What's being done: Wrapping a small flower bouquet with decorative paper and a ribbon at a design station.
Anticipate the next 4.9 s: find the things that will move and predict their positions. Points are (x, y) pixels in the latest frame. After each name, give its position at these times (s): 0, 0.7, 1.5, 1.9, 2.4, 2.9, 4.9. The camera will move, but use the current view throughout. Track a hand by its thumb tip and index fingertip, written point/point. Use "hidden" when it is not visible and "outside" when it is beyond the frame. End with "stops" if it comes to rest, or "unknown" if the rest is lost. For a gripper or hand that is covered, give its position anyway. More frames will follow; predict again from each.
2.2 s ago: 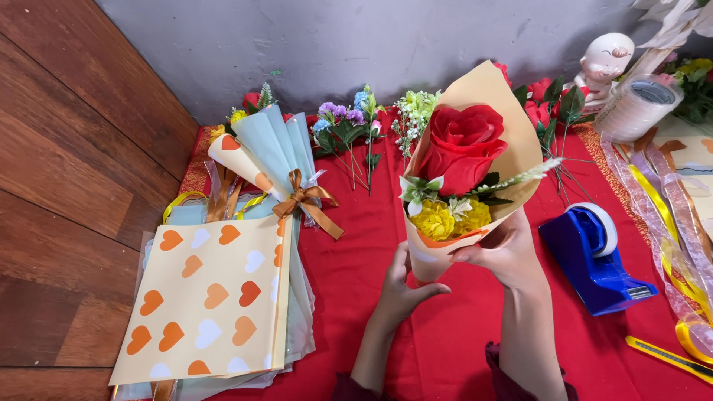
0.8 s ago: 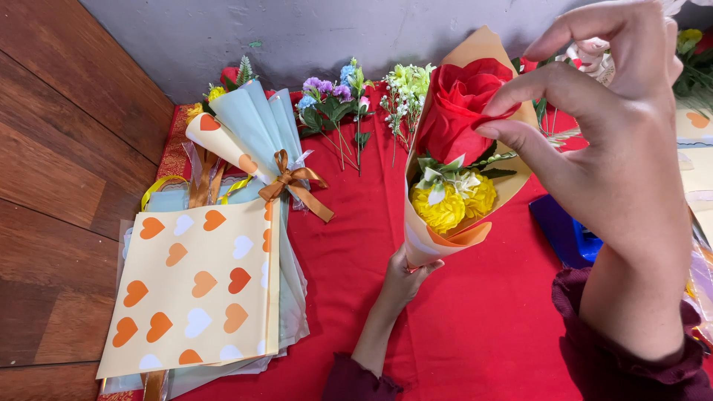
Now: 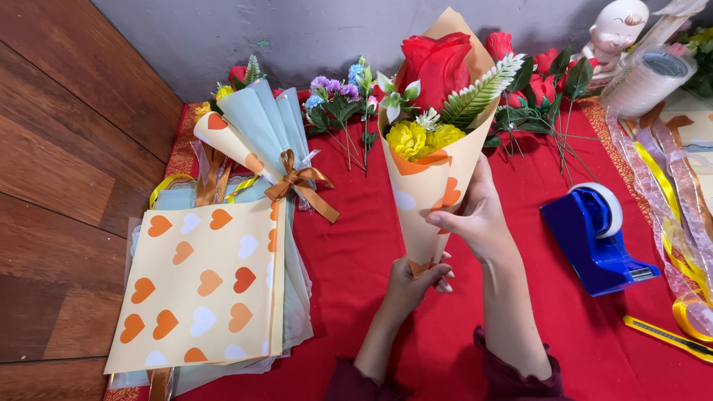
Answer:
rose bouquet in heart-patterned paper cone: (437, 150) (453, 147) (477, 157) (470, 147) (446, 186) (421, 212) (415, 225)
left hand: (450, 266)/(448, 257) (440, 259)/(448, 247) (445, 269)/(440, 248) (461, 279)/(456, 259) (387, 223)/(400, 219) (382, 216)/(389, 210) (375, 220)/(381, 209)
right hand: (420, 219)/(456, 140) (444, 202)/(461, 150) (467, 227)/(488, 168) (477, 177)/(488, 133) (455, 164)/(455, 156) (421, 189)/(426, 187) unknown

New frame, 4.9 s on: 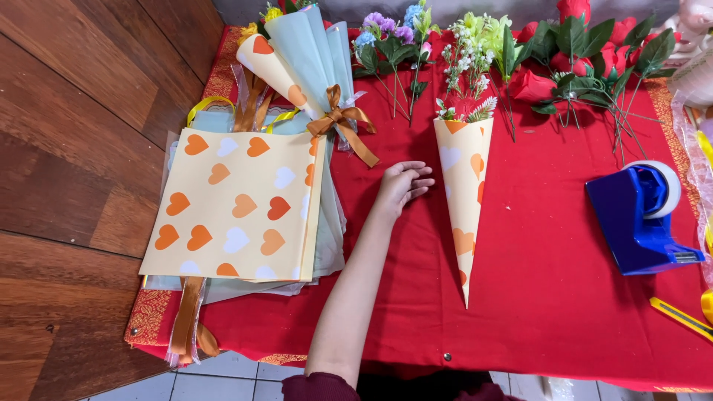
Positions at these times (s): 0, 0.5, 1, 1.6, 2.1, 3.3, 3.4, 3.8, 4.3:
yellow satin ribbon: (282, 117) (282, 117) (232, 98) (141, 67) (428, 280) (533, 280) (544, 284) (575, 295) (573, 295)
left hand: (413, 175)/(421, 164) (253, 127)/(255, 121) (222, 80)/(221, 82) (91, 31)/(95, 44) (408, 269)/(414, 262) (404, 292)/(409, 287) (413, 289)/(419, 281) (443, 294)/(451, 282) (462, 298)/(467, 283)

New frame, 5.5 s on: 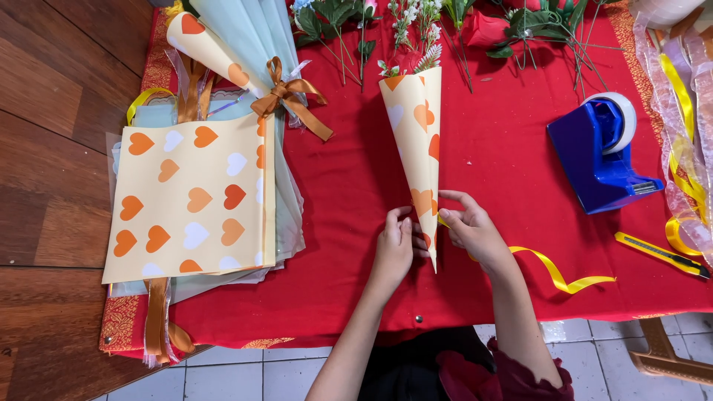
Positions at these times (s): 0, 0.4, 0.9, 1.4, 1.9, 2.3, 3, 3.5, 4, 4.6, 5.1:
yellow satin ribbon: (524, 250) (516, 246) (472, 235) (464, 225) (451, 233) (447, 228) (439, 213) (440, 210) (435, 228) (448, 224) (443, 218)
left hand: (408, 220)/(409, 210) (414, 215)/(405, 195) (379, 222)/(368, 208) (388, 197)/(394, 191) (434, 193)/(444, 191) (474, 247)/(449, 165) (450, 214)/(454, 249) (440, 192)/(470, 213) (443, 208)/(439, 177) (455, 218)/(450, 184) (463, 221)/(464, 183)
right hand: (442, 213)/(440, 195) (444, 216)/(442, 199) (511, 222)/(511, 208) (522, 225)/(513, 211) (478, 224)/(478, 219) (457, 217)/(458, 214) (448, 213)/(451, 193) (445, 206)/(452, 199) (440, 235)/(439, 230) (449, 219)/(443, 209) (445, 215)/(439, 200)

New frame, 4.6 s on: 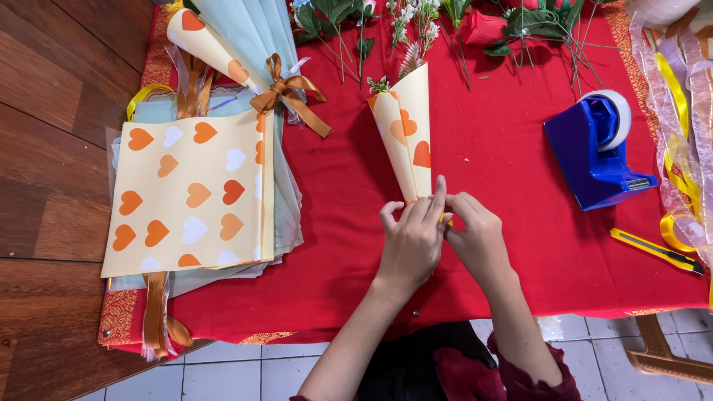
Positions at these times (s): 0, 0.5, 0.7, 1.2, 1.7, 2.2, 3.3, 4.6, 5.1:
yellow satin ribbon: (443, 219) (438, 213) (445, 212) (431, 218) (434, 225) (436, 228) (431, 239) (423, 231) (420, 233)
left hand: (450, 213)/(445, 179) (458, 215)/(459, 178) (449, 210)/(449, 174) (365, 205)/(393, 207) (365, 204)/(388, 214) (430, 240)/(424, 223) (417, 252)/(417, 248) (416, 242)/(411, 224) (413, 245)/(410, 233)
right hand: (445, 214)/(439, 205) (441, 211)/(435, 195) (440, 210)/(434, 193) (487, 204)/(482, 189) (498, 199)/(490, 190) (481, 215)/(462, 217) (452, 227)/(451, 233) (452, 233)/(449, 224) (434, 235)/(434, 230)

